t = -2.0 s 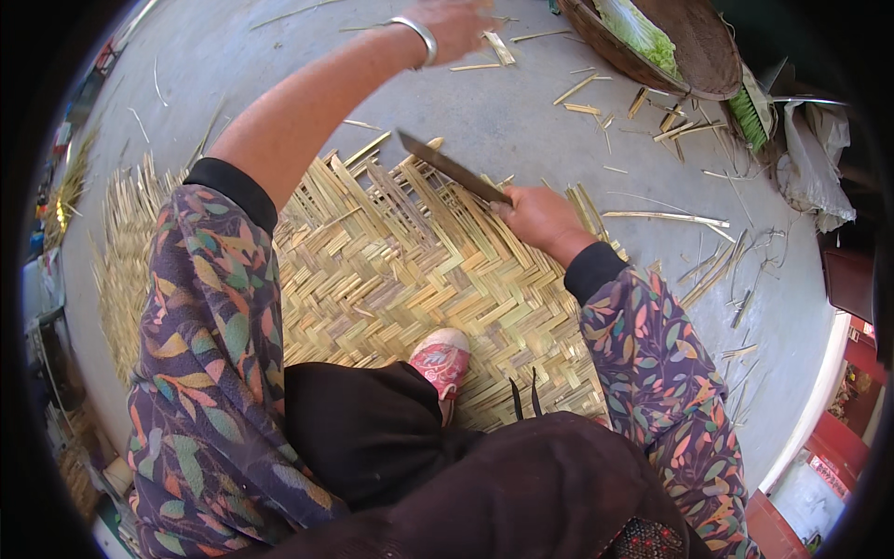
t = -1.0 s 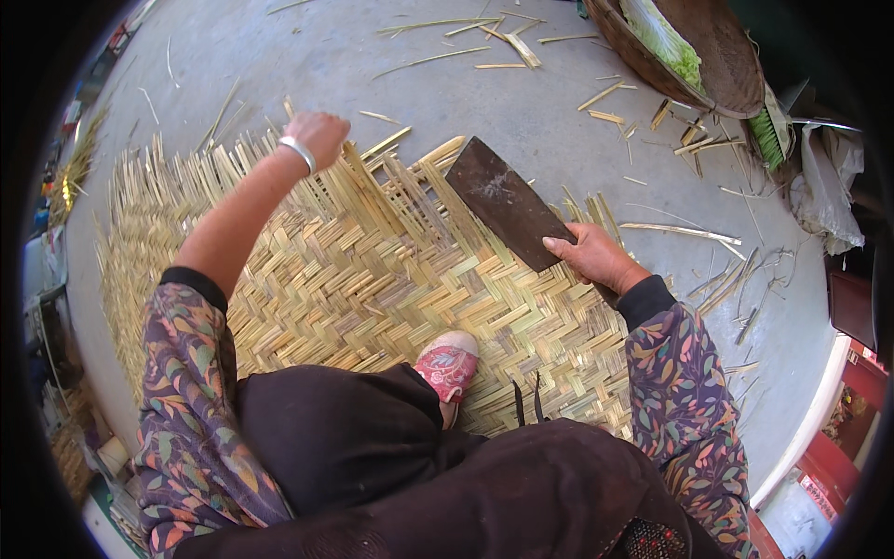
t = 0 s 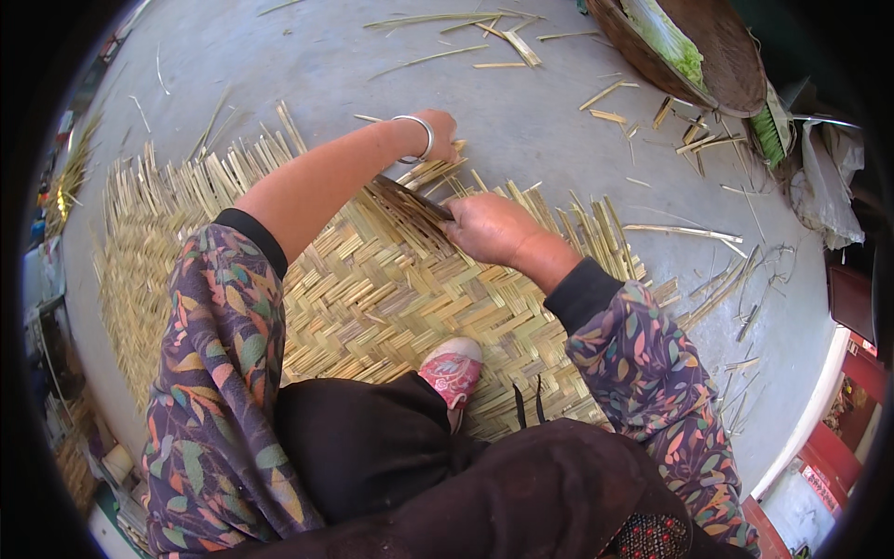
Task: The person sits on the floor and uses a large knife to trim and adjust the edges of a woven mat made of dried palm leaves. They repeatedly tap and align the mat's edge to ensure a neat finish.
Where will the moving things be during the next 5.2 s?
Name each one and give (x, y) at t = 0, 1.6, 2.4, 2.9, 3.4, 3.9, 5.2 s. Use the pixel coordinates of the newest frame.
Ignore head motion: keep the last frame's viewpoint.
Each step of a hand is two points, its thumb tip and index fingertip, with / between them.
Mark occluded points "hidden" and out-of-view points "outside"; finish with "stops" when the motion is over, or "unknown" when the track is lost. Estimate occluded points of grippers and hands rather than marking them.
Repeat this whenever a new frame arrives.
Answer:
large cleaver with wooden handle: (416, 200) (398, 215) (415, 218) (405, 209) (415, 170) (386, 160) (345, 191)
bunch of dried leaf strip ends: (440, 162) (439, 160) (414, 192) (416, 165) (406, 9) (422, 35) (422, 35)
bunch of dried leaf strip ends: hidden hidden hidden hidden hidden (343, 176) (383, 149)
left hand: (452, 158)/(435, 148) (450, 167)/(430, 170) (417, 205)/(419, 200) (414, 172)/(407, 169) (379, 21)/(358, 27) (321, 69)/(329, 81) (392, 167)/(382, 160)
right hand: (450, 228)/(454, 227) (444, 246)/(448, 245) (442, 244)/(444, 242) (444, 242)/(445, 243) (466, 220)/(467, 217) (427, 199)/(435, 197) (380, 219)/(384, 219)

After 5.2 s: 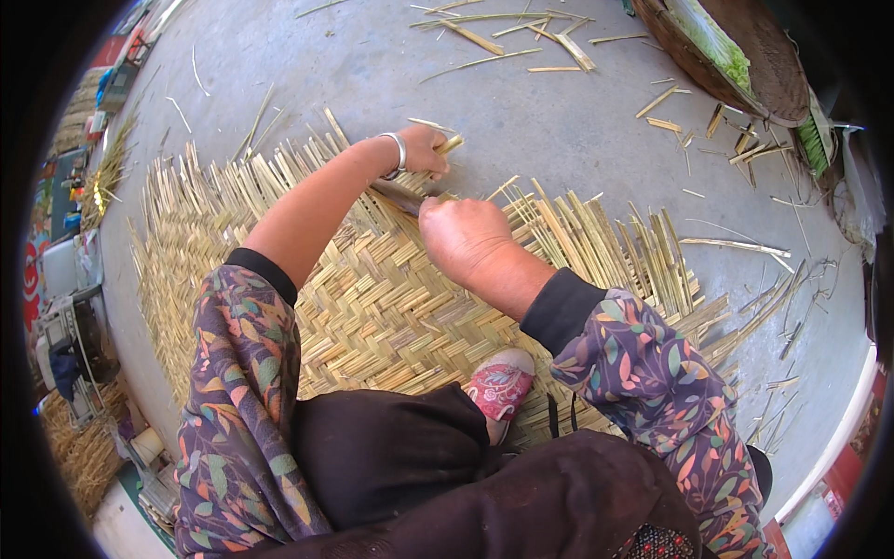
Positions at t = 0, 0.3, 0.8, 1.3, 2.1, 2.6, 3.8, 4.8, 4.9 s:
large cleaver with wooden handle: (401, 197) (401, 198) (394, 197) (393, 198) (425, 169) (528, 289) (512, 272) (474, 302) (445, 295)
bunch of dried leaf strip ends: (439, 154) (435, 157) (407, 151) (390, 150) (499, 46) (522, 46) hidden hidden hidden
left hand: (447, 172)/(436, 164) (445, 169)/(430, 174) (417, 148)/(415, 155) (403, 139)/(400, 146) outside (311, 323)/(278, 333) (392, 430)/(375, 438) (375, 438)/(365, 439) (372, 436)/(362, 437)
right hand: (437, 227)/(441, 226) (437, 224)/(443, 218) (434, 229)/(441, 220) (432, 231)/(437, 220) (501, 221)/(502, 213) (588, 332)/(596, 326) (579, 296)/(580, 288) (532, 331)/(537, 317) (513, 336)/(519, 316)

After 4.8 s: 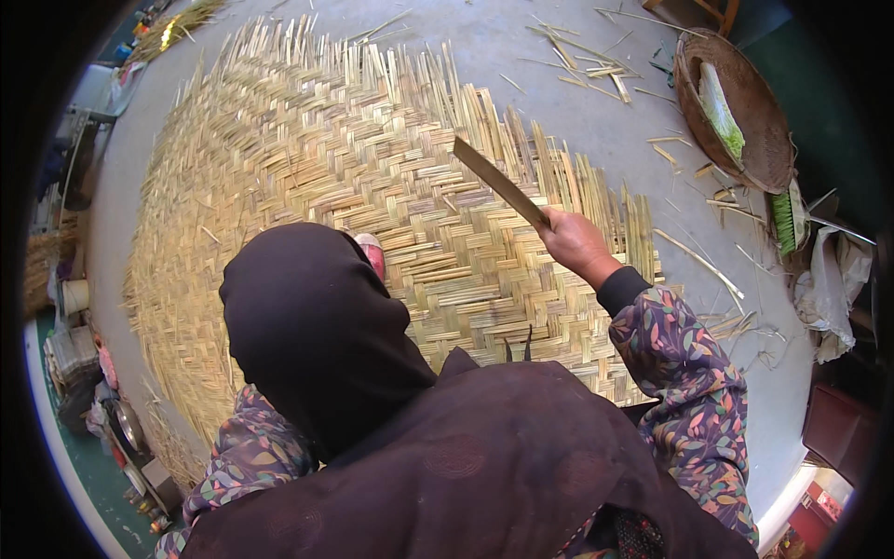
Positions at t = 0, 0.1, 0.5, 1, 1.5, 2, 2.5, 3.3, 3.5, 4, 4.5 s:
large cleaver with wooden handle: (503, 186) (496, 157) (678, 116) (604, 109) (531, 209) (564, 143) (584, 172) (555, 197) (518, 202) (513, 177) (527, 181)
left hand: (319, 336)/(305, 339) (316, 333)/(303, 336) (305, 316)/(297, 317) (302, 323)/(301, 324) (405, 187)/(416, 172) (412, 227)/(433, 212) (415, 223)/(434, 211) (413, 219)/(424, 189) (403, 223)/(412, 196) stops
right hand: (538, 222)/(542, 220) (532, 203)/(537, 199) (559, 117)/(546, 117) (465, 126)/(459, 131) (463, 198)/(458, 196) (489, 139)/(481, 145) (500, 162)/(487, 163) (458, 170)/(449, 174) (452, 190)/(445, 194) (447, 178)/(442, 182) (458, 177)/(456, 183)

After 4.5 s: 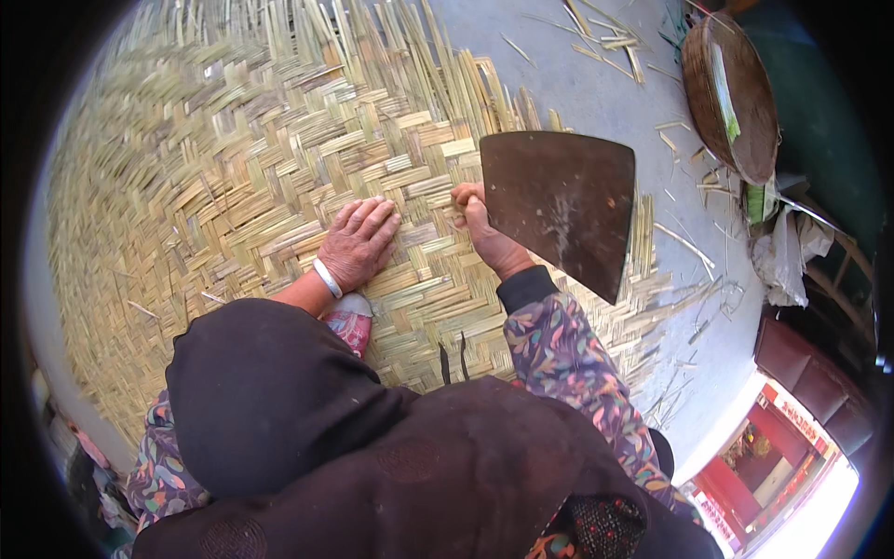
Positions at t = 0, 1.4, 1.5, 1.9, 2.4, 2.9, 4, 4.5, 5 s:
large cleaver with wooden handle: (557, 204) (692, 224) (732, 245) (651, 189) (628, 179) (631, 192) (626, 184) (536, 195) (603, 194)
left hand: (388, 245)/(398, 217) (379, 242)/(394, 216) (379, 243)/(394, 217) (381, 240)/(395, 216) (382, 240)/(396, 216) (381, 238)/(397, 216) (381, 239)/(397, 216) (383, 241)/(397, 217) (332, 261)/(337, 237)
right hand: (466, 193)/(460, 198) (580, 170)/(562, 168) (609, 166)/(588, 160) (551, 166)/(536, 167) (535, 176)/(520, 181) (537, 183)/(524, 184) (535, 171)/(522, 175) (446, 193)/(437, 199) (442, 189)/(420, 193)

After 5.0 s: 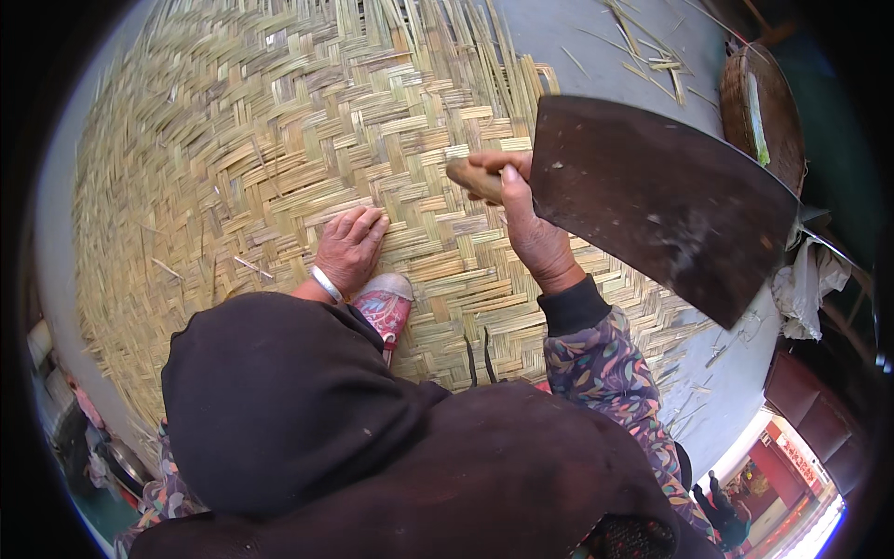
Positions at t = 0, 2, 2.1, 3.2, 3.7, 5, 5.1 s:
large cleaver with wooden handle: (654, 198) (378, 220) (363, 217) (711, 250) (711, 247) (612, 227) (606, 227)
left hand: (377, 241)/(386, 218) (355, 246)/(353, 225) (349, 246)/(348, 225) (343, 244)/(344, 225) (341, 243)/(344, 224) (349, 244)/(348, 215) (350, 244)/(349, 215)
right hand: (506, 177)/(484, 179) (364, 218)/(363, 206) (369, 237)/(369, 224) (581, 168)/(561, 164) (603, 166)/(583, 161) (523, 242)/(512, 245) (516, 250)/(504, 252)

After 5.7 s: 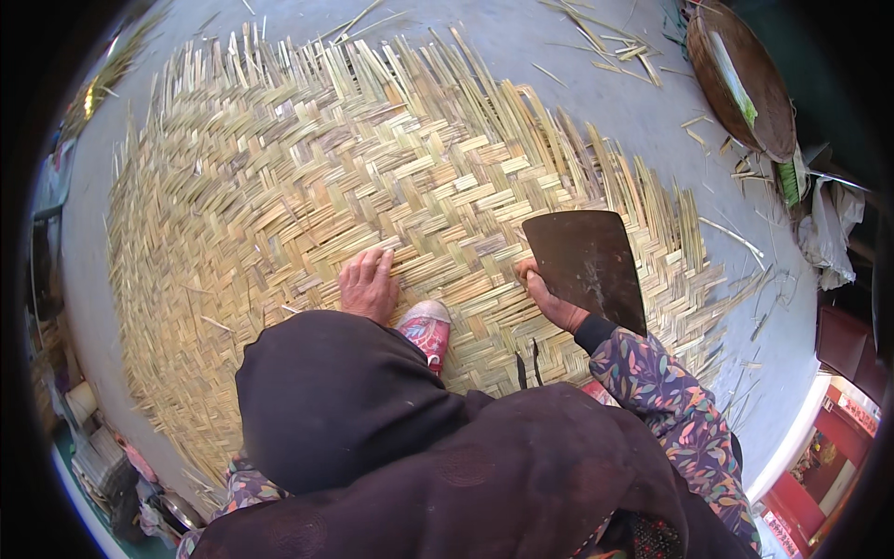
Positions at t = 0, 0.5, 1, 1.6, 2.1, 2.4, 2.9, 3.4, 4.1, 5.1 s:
large cleaver with wooden handle: (584, 266) (598, 244) (576, 193) (578, 190) (576, 174) (584, 178) (583, 177) (563, 169) (446, 214) (387, 211)
left hand: (396, 279)/(389, 249) (359, 252)/(333, 225) (340, 248)/(314, 223) (333, 231)/(315, 232) (352, 231)/(325, 238) (349, 230)/(322, 239) (337, 235)/(310, 241) (326, 236)/(304, 240) (353, 218)/(332, 226) (352, 218)/(342, 228)
right hand: (527, 275)/(520, 276) (532, 268)/(525, 272) (529, 253)/(526, 259) (530, 250)/(525, 253) (533, 245)/(529, 252) (537, 246)/(530, 254) (537, 246)/(530, 255) (526, 241)/(526, 249) (473, 273)/(491, 282) (413, 261)/(418, 246)

